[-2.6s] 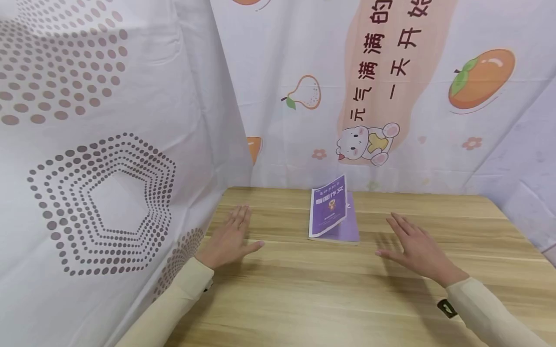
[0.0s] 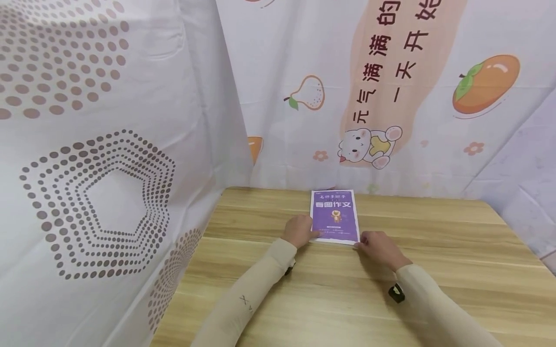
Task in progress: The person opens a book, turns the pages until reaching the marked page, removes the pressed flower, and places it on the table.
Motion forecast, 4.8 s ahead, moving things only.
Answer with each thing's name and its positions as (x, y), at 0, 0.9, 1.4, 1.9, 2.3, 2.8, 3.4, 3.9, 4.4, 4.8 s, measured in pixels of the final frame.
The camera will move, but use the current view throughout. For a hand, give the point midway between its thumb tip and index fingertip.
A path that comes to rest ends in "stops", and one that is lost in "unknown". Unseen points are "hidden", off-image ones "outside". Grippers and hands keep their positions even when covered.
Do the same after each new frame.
purple paperback book: (334, 217) (328, 221) (313, 236) (306, 248) (307, 247) (307, 248) (306, 247) (303, 246) (296, 247) (296, 247)
left hand: (314, 236) (305, 245) (288, 261) (281, 276) (289, 271) (294, 278) (297, 279) (285, 244) (269, 260) (285, 273)
right hand: (358, 250) (351, 255) (338, 274) (334, 288) (335, 285) (329, 279) (329, 268) (328, 278) stops

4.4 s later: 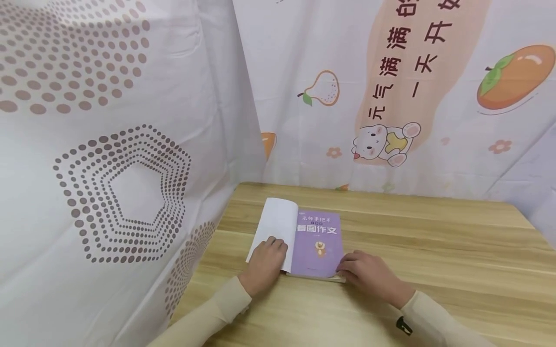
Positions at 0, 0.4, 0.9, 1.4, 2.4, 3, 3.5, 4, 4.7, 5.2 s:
left hand: (280, 254) (295, 268) (297, 265) (288, 236) (299, 277) (293, 254) (287, 237) (290, 258) (298, 276) (295, 260)
right hand: (339, 277) (340, 278) (342, 261) (338, 274) (341, 275) (339, 269) (340, 280) (341, 277) (340, 275) (339, 259)

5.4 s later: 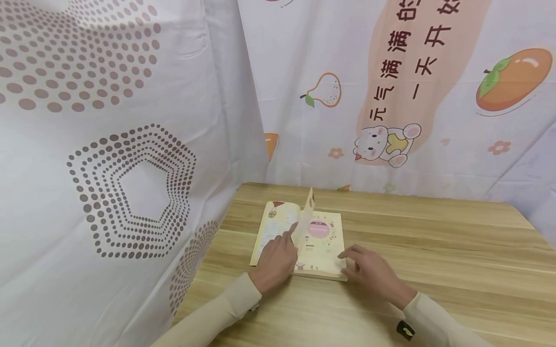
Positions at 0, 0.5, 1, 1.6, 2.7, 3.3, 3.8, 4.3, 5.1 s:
left hand: (291, 243) (290, 241) (293, 263) (302, 274) (289, 244) (295, 258) (305, 272) (299, 248) (291, 257)

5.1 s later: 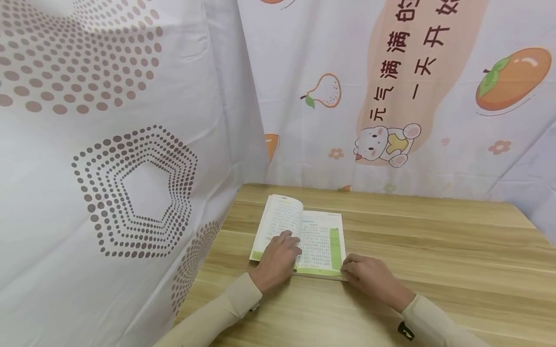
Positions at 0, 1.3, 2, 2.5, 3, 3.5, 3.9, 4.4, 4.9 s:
left hand: (292, 257) (306, 256) (294, 246) (294, 255) (306, 268) (306, 267) (299, 237) (295, 236) (293, 253)
right hand: (344, 277) (343, 257) (345, 278) (345, 275) (345, 274) (343, 265) (342, 269) (343, 278) (342, 275)

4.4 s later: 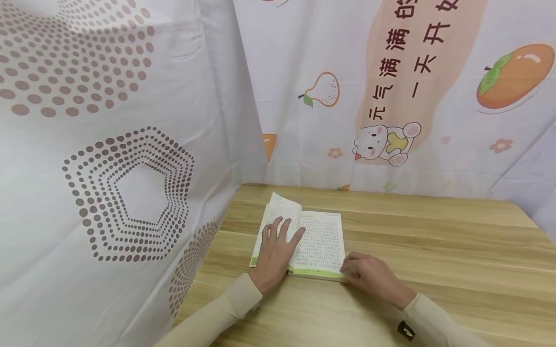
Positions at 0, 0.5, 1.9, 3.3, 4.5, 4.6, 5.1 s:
left hand: (293, 238) (292, 254) (299, 247) (302, 274) (293, 255) (292, 260) (296, 267)
right hand: (342, 280) (341, 276) (342, 262) (344, 277) stops

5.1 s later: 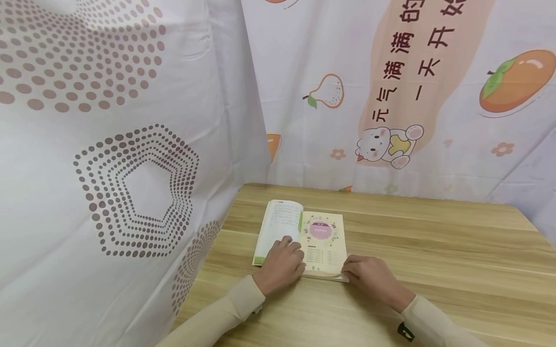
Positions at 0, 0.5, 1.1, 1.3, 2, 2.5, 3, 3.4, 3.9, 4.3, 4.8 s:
left hand: (298, 267) (303, 274) (296, 239) (296, 239) (298, 262) (305, 271) (298, 238) (294, 255) (296, 260) (305, 272) (303, 263)
right hand: (344, 277) (344, 272) (343, 270) (343, 275) (345, 278) (344, 268) (342, 278) (345, 280) (344, 278) (345, 276) (346, 264)

